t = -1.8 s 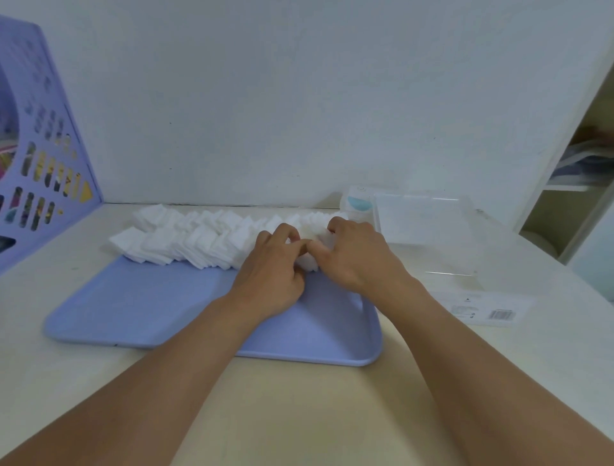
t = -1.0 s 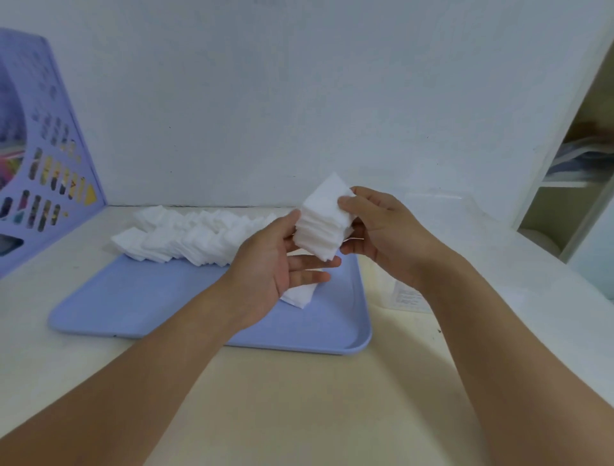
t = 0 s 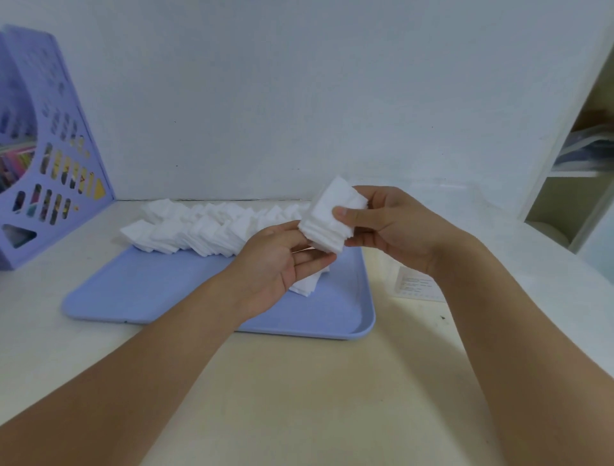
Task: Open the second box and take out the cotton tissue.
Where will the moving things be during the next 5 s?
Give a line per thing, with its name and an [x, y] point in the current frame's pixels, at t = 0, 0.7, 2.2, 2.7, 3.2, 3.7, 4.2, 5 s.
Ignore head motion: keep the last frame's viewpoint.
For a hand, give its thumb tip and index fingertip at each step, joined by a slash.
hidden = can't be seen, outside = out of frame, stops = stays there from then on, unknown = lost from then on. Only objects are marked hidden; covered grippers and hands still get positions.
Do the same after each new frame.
stack of white cotton tissues: [332, 215] [332, 219] [324, 234] [318, 232] [319, 231] [246, 198] [268, 213] [296, 230]
small bunch of white cotton tissues: [307, 283] [307, 283] [307, 283] [307, 283] [307, 283] [298, 273] [310, 219] [305, 243]
left hand: [315, 239]/[329, 227] [307, 223]/[324, 225] [310, 215]/[323, 226] [302, 219]/[329, 233] [315, 221]/[329, 227] [247, 200]/[252, 198] [276, 218]/[273, 208] [291, 216]/[292, 214]
right hand: [337, 214]/[326, 206] [340, 218]/[336, 202] [331, 221]/[314, 213] [327, 213]/[332, 207] [317, 203]/[312, 199] [291, 251]/[312, 252] [306, 229]/[321, 190] [304, 261]/[309, 210]

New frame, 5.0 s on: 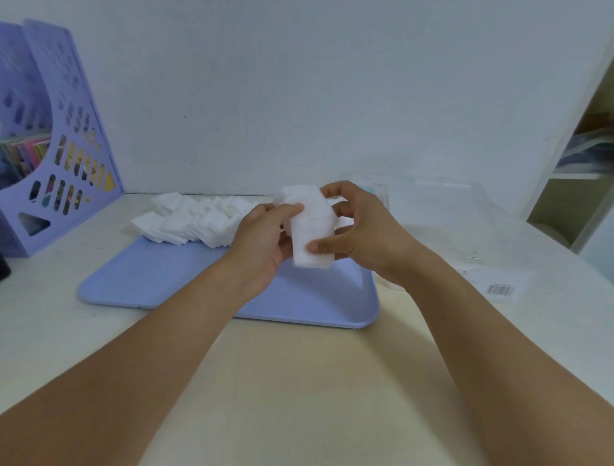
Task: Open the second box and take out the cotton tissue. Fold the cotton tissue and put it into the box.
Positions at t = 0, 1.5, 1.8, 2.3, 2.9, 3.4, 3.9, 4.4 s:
stack of white cotton tissues: [307, 221] [441, 205] [494, 220] [483, 257] [467, 247] stops
stack of white cotton tissues: hidden hidden hidden hidden hidden [274, 225] [284, 229] [304, 201]
left hand: [299, 209]/[300, 208] [425, 205]/[396, 188] [434, 279]/[397, 263] [436, 277]/[388, 273] [429, 281]/[394, 269] [239, 239]/[254, 203] [263, 248]/[275, 214] [281, 199]/[286, 200]
right hand: [311, 253]/[317, 204] [412, 198]/[405, 204] [453, 210]/[489, 220] [444, 247]/[475, 236] [430, 246]/[473, 205] [279, 244]/[306, 216] [262, 250]/[289, 205] [311, 193]/[304, 188]

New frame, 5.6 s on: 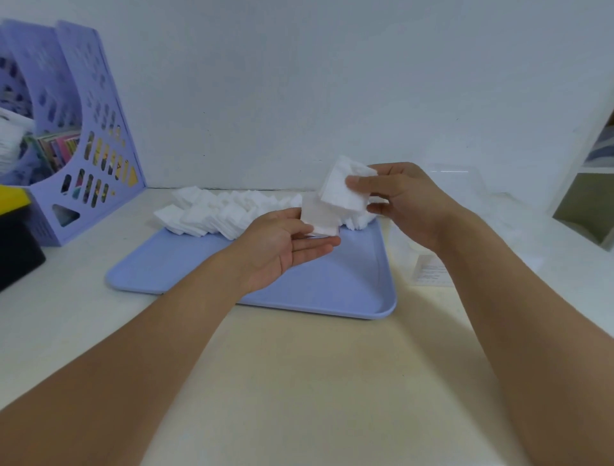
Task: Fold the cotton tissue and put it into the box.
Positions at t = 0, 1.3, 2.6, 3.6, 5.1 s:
stack of white cotton tissues: [338, 195] [324, 222] [460, 247] [457, 232] [457, 232]
stack of white cotton tissues: hidden hidden [271, 221] [243, 218] [297, 223]
left hand: [310, 231]/[328, 218] [325, 219]/[341, 222] [448, 240]/[404, 260] [206, 235]/[218, 203] [305, 211]/[313, 206]
right hand: [345, 186]/[341, 190] [308, 202]/[310, 182] [439, 237]/[468, 211] [248, 237]/[272, 217] [298, 203]/[295, 214]

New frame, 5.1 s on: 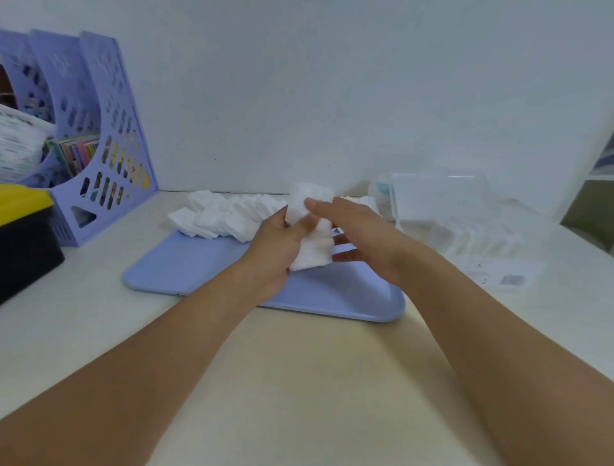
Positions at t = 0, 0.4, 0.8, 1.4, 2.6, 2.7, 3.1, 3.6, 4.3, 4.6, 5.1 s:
stack of white cotton tissues: [310, 227] [332, 214] [327, 231] [326, 236] [339, 237] [354, 231] [428, 201] [442, 252] [440, 251] [439, 248] [439, 242]
left hand: [317, 215]/[324, 211] [328, 257]/[326, 217] [340, 243]/[337, 213] [335, 261]/[335, 213] [334, 253]/[342, 212] [351, 246]/[354, 204] [399, 205]/[390, 183] [432, 248]/[419, 242] [434, 267]/[421, 255] [301, 198]/[304, 194] [191, 212]/[186, 206]
right hand: [311, 208]/[307, 218] [347, 188]/[343, 190] [331, 217]/[331, 211] [331, 229]/[331, 205] [327, 233]/[317, 199] [335, 223]/[328, 197] [416, 202]/[425, 205] [415, 239]/[439, 220] [411, 239]/[439, 192] [330, 195]/[329, 190] [213, 240]/[233, 229]

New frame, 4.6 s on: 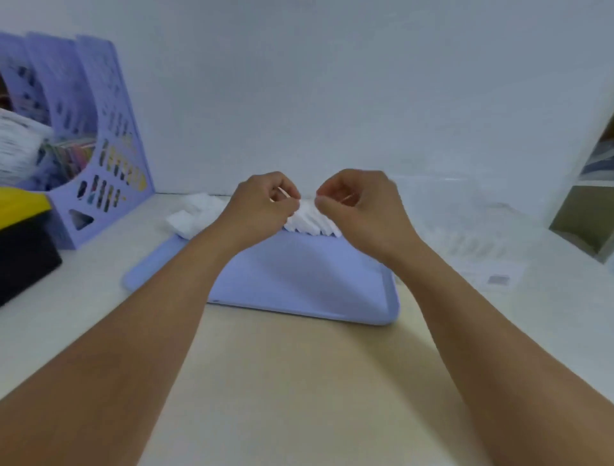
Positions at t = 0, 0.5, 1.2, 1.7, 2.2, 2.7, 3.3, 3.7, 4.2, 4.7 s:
stack of white cotton tissues: [428, 250] [428, 245] [427, 237] [427, 237] [427, 237] [427, 237] [427, 237] [427, 237] hidden hidden
stack of white cotton tissues: [189, 223] [201, 221] [288, 206] [309, 209] [306, 218] [300, 221] [308, 215] [313, 223] [352, 210] [440, 175]
left hand: [294, 202]/[297, 199] [185, 215]/[179, 209] [299, 211]/[299, 204] [294, 209]/[297, 201] [287, 203]/[303, 206] [282, 201]/[301, 208] [296, 209]/[311, 203] [312, 209]/[319, 211] [367, 232]/[358, 216] [427, 240]/[385, 189]
right hand: [323, 200]/[321, 195] [206, 243]/[227, 232] [308, 215]/[309, 230] [329, 207]/[329, 196] [314, 230]/[319, 205] [312, 236]/[316, 218] [315, 221]/[314, 207] [326, 197]/[324, 181] [331, 210]/[344, 197] [434, 155]/[424, 176]

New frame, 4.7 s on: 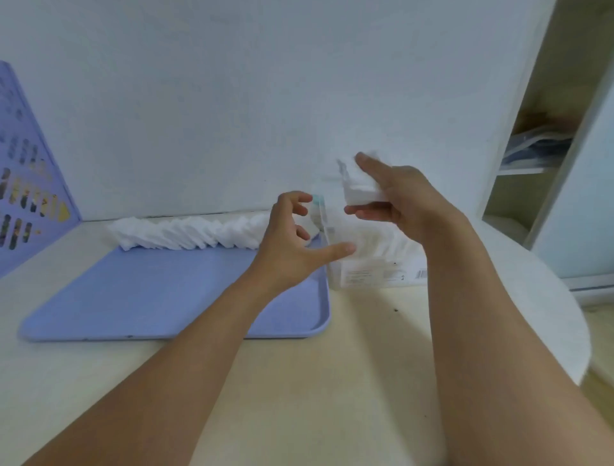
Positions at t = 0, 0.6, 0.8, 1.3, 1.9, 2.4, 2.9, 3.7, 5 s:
stack of white cotton tissues: [362, 181] [337, 227] [347, 245] [345, 254] [348, 236] [348, 236] [348, 236] hidden hidden
stack of white cotton tissues: hidden [275, 232] [275, 232] [275, 232] [275, 232] [244, 232] [246, 235] [251, 213] [253, 249]
left hand: [354, 247]/[312, 199] [351, 274]/[339, 249] [349, 275]/[335, 259] [352, 273]/[339, 259] [323, 252]/[323, 222] [227, 247]/[233, 218] [237, 249]/[241, 237] [233, 183]/[265, 208] [230, 216]/[277, 230]
right hand: [352, 162]/[349, 182] [325, 209]/[333, 233] [335, 233]/[365, 241] [348, 249]/[354, 249] [328, 216]/[355, 230] [255, 247]/[278, 210] [253, 234]/[271, 233] [270, 197]/[260, 202] [261, 230]/[246, 230]

